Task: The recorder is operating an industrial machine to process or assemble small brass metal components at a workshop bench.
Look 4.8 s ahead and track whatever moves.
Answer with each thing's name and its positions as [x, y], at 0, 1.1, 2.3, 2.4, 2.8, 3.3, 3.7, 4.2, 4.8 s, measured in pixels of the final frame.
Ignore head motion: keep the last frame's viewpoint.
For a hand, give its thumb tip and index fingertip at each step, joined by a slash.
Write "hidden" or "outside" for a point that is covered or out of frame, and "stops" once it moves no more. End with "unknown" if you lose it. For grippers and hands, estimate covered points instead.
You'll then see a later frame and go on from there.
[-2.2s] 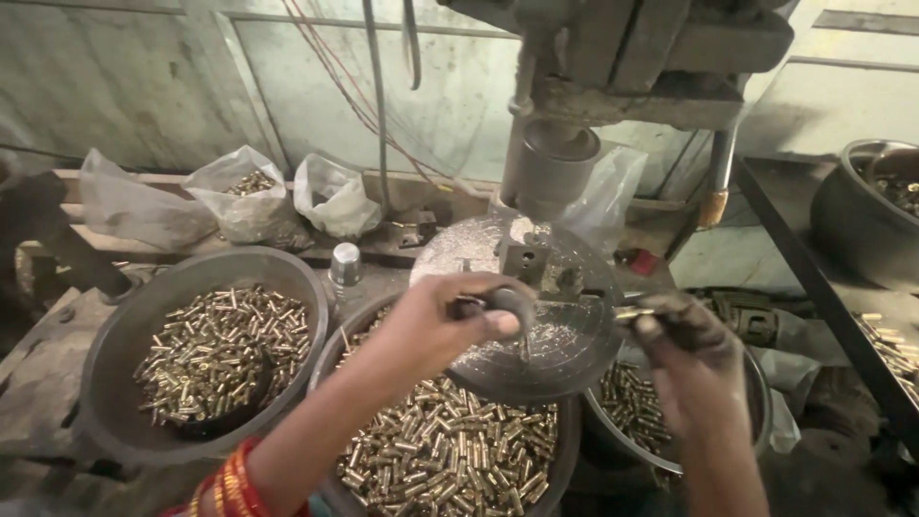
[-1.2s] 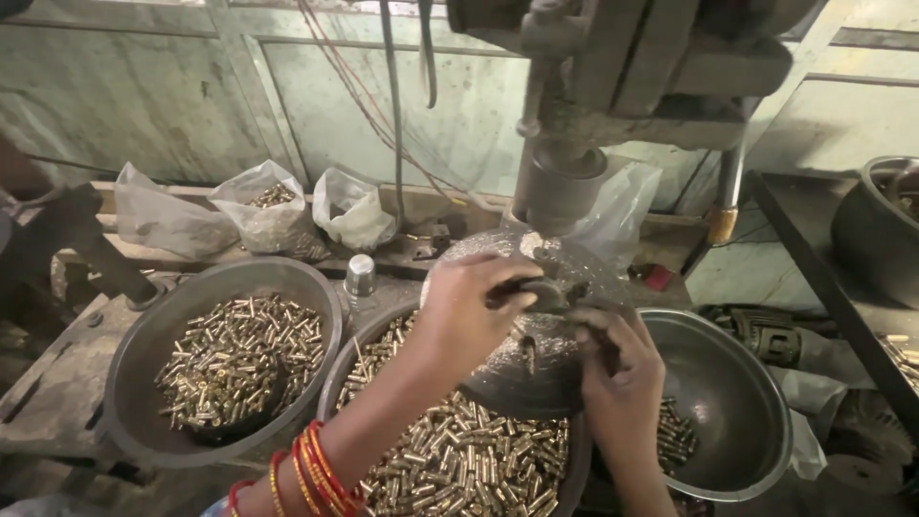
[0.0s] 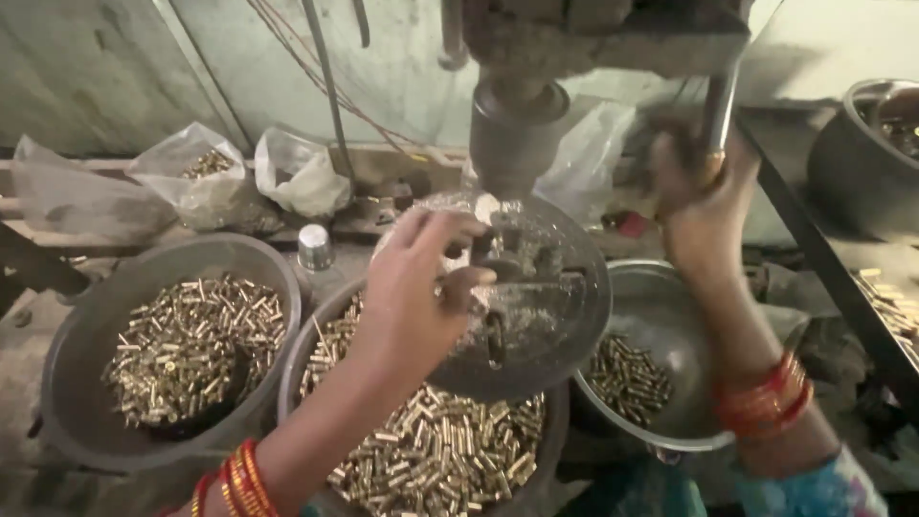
round dark metal jig: [491, 271] [477, 282] [498, 260] stops
small brass pin: hidden [598, 275] hidden hidden [497, 233] [494, 234] [496, 240] hidden hidden
left hand: [482, 273]/[468, 221] [482, 304]/[500, 269] [492, 272]/[492, 243] [490, 263]/[486, 239] [491, 256]/[458, 164] [474, 262]/[463, 162] [468, 277]/[479, 184] [487, 268]/[498, 234] [486, 273]/[508, 237]
right hand: [648, 143]/[650, 141] [619, 286]/[621, 271] [553, 279]/[541, 255] [552, 282]/[540, 256] [638, 205]/[708, 150] [681, 49]/[694, 19] [648, 49]/[651, 46] [591, 306]/[586, 305] [566, 351]/[561, 348]

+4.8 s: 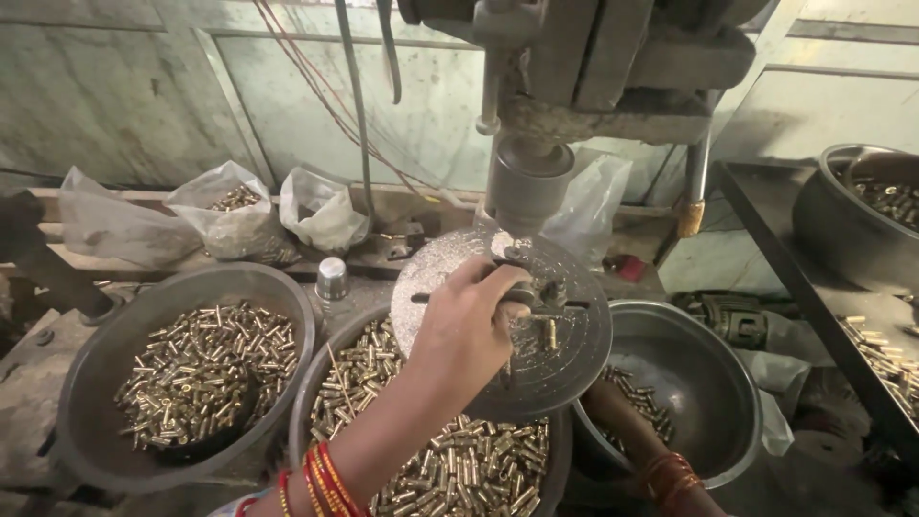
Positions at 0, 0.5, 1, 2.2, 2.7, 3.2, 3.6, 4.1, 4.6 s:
round dark metal jig: [514, 294] [507, 342] [512, 338] [517, 338] [514, 341] [517, 356] [526, 369] [510, 350] [508, 343]
small brass pin: hidden [623, 328] [551, 321] [549, 334] [546, 326] [540, 327] [535, 328] [546, 327] [539, 334]
left hand: [503, 307]/[525, 275] [514, 360]/[529, 321] [510, 361]/[528, 319] [511, 358]/[525, 324] [512, 360]/[522, 327] [515, 371]/[526, 345] [522, 382]/[531, 348] [504, 363]/[520, 335] [498, 356]/[515, 332]
right hand: [572, 390]/[567, 387] [634, 338]/[636, 317] [569, 324]/[561, 309] [544, 340]/[536, 311] [555, 330]/[546, 311] [543, 343]/[529, 320] [549, 337]/[537, 317] [552, 330]/[548, 314] [547, 338]/[541, 325]

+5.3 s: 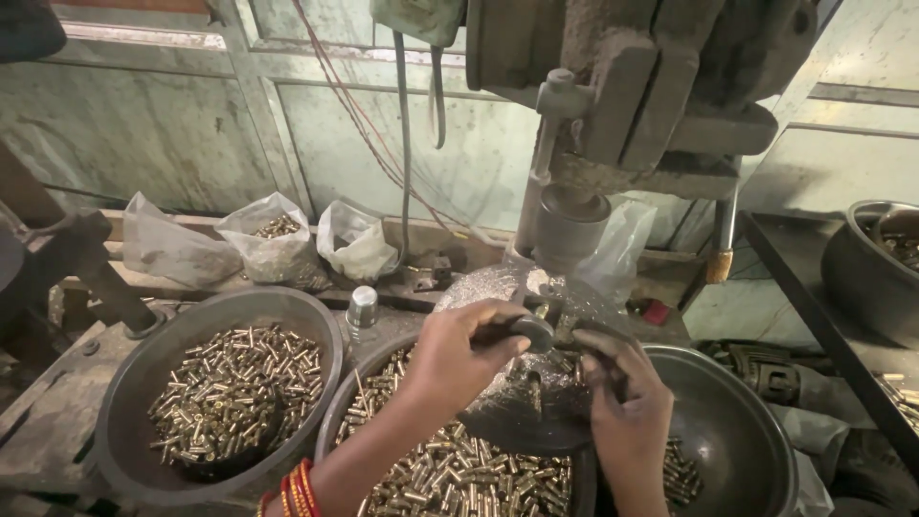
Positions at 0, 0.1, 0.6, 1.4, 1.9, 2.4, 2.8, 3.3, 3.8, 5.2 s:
round dark metal jig: [531, 335] [538, 334] [543, 331] [536, 337] [538, 336] [539, 330] [536, 342] [508, 345] [533, 356] [532, 327]
drill press lever with orange tip: [724, 237] [724, 237] [724, 237] [720, 224] [719, 217] [713, 235] stops
small brass pin: [555, 339] [553, 334] [544, 311] [534, 318] [538, 316] hidden hidden hidden hidden hidden
small brass pin: hidden hidden hidden hidden hidden hidden hidden [645, 346] [569, 357] [533, 310]
left hand: [520, 351]/[526, 321] [527, 352]/[531, 316] [528, 327]/[507, 253] [511, 342]/[513, 279] [511, 346]/[511, 279] [531, 341]/[546, 308] [525, 343]/[548, 326] [509, 364]/[512, 325] [530, 360]/[542, 350] [517, 328]/[498, 251]
right hand: [585, 361]/[580, 333] [583, 358]/[580, 331] [591, 363]/[582, 335] [685, 191]/[703, 162] [698, 225]/[715, 209] [608, 415]/[612, 407] [584, 405]/[575, 398] [666, 357]/[675, 342] [586, 364]/[593, 349] [609, 339]/[623, 315]

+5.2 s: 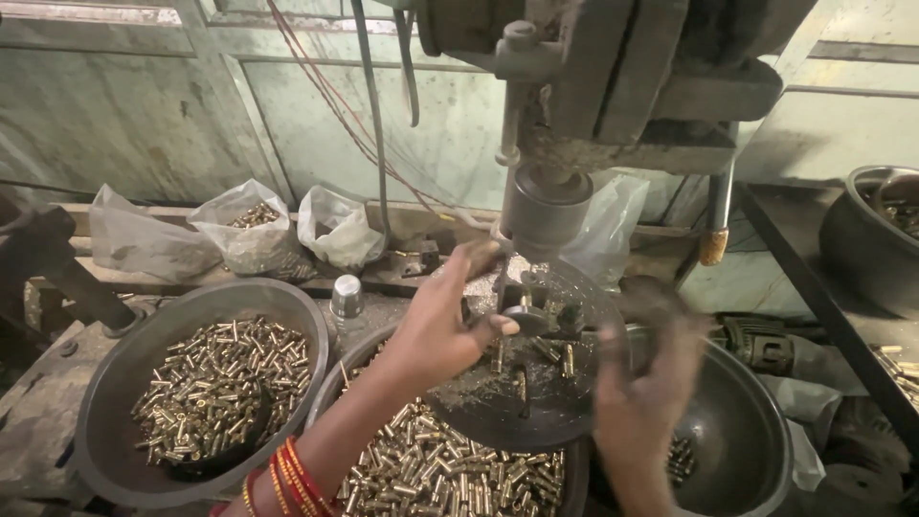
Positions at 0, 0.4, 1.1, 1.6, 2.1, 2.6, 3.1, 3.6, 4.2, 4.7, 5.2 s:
round dark metal jig: [526, 319] [529, 320] [537, 327] [535, 334] [544, 327] [542, 319] stops
drill press lever with orange tip: [718, 215] hidden hidden [744, 219] [725, 219] stops
left hand: [509, 320]/[487, 239] [500, 323]/[499, 241] [515, 329]/[502, 252] [520, 329]/[505, 273] [513, 338]/[545, 306] [517, 341]/[550, 304] [525, 335]/[550, 308] [535, 332]/[548, 310] [536, 330]/[547, 307] stops
right hand: [607, 329]/[622, 303] [693, 187]/[700, 166] [697, 129]/[714, 109] [701, 257]/[683, 233] [608, 412]/[609, 396] [582, 413]/[578, 406] [619, 448]/[605, 423] [628, 489]/[627, 449] [627, 494]/[632, 448] [626, 486]/[636, 448] [617, 475]/[623, 453]

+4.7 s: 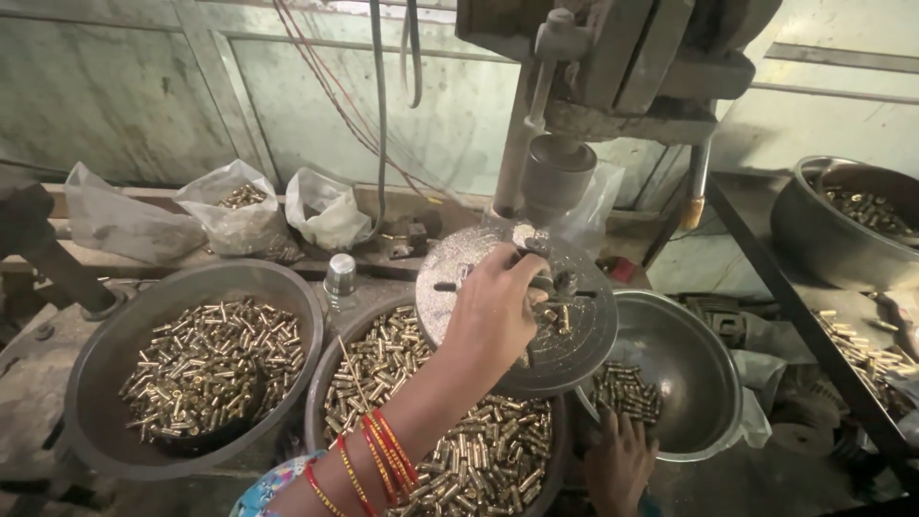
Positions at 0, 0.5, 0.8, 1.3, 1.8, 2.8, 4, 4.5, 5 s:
round dark metal jig: [538, 283] [536, 285] [531, 305] [491, 309] [496, 305] [543, 324] [531, 282] [524, 299] [538, 290]
small brass pin: hidden hidden hidden hidden hidden [575, 324] [531, 266] [523, 281] hidden
left hand: [533, 295]/[542, 272] [535, 287]/[543, 272] [539, 307]/[544, 295] [501, 328]/[502, 304] [507, 322]/[504, 298] [548, 338]/[552, 315] [522, 284]/[500, 219] [508, 299]/[502, 236] [514, 285]/[509, 247]
right hand: [603, 446]/[611, 411] [594, 437]/[599, 418] [609, 411]/[599, 397] [589, 423]/[580, 413] [588, 425]/[575, 410] [589, 325]/[589, 311] [619, 290]/[643, 266] [650, 134]/[668, 117] [673, 186]/[670, 151]

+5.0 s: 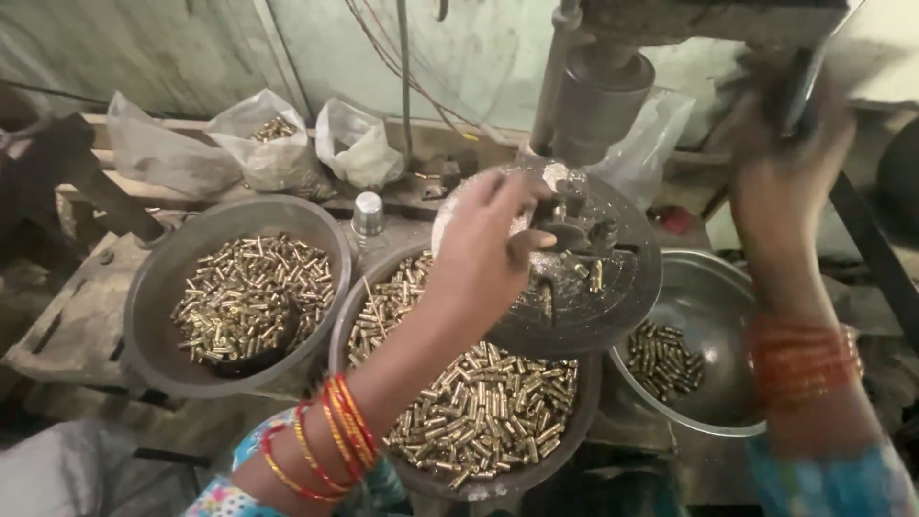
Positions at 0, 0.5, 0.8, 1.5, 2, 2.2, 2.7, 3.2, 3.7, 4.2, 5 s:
round dark metal jig: [561, 237] [546, 227] [541, 234] [540, 247] [559, 266] [557, 267] [528, 233] [508, 243] [519, 249] [533, 248] [521, 215]
drill press lever with orange tip: [797, 98] [765, 106] stops
small brass pin: hidden hidden hidden [660, 254] [597, 268] [590, 276] [550, 208] [540, 214] [539, 219] [542, 215] [534, 179]
left hand: [533, 231]/[528, 186] [534, 237]/[553, 207] [547, 241]/[557, 217] [542, 269]/[549, 232] [560, 276]/[580, 245] [561, 271]/[583, 251] [510, 247]/[536, 215] [502, 250]/[528, 229] [508, 250]/[526, 234] [520, 262]/[529, 246] [505, 214]/[522, 197]
right hand: [745, 107]/[746, 59] [600, 342]/[595, 329] [601, 363]/[593, 344] [675, 268]/[674, 246] [598, 277]/[597, 256] [591, 280]/[584, 254] [597, 254]/[602, 223] [599, 260]/[604, 229] [599, 261]/[599, 233] [601, 260]/[596, 231] [588, 261]/[600, 223]

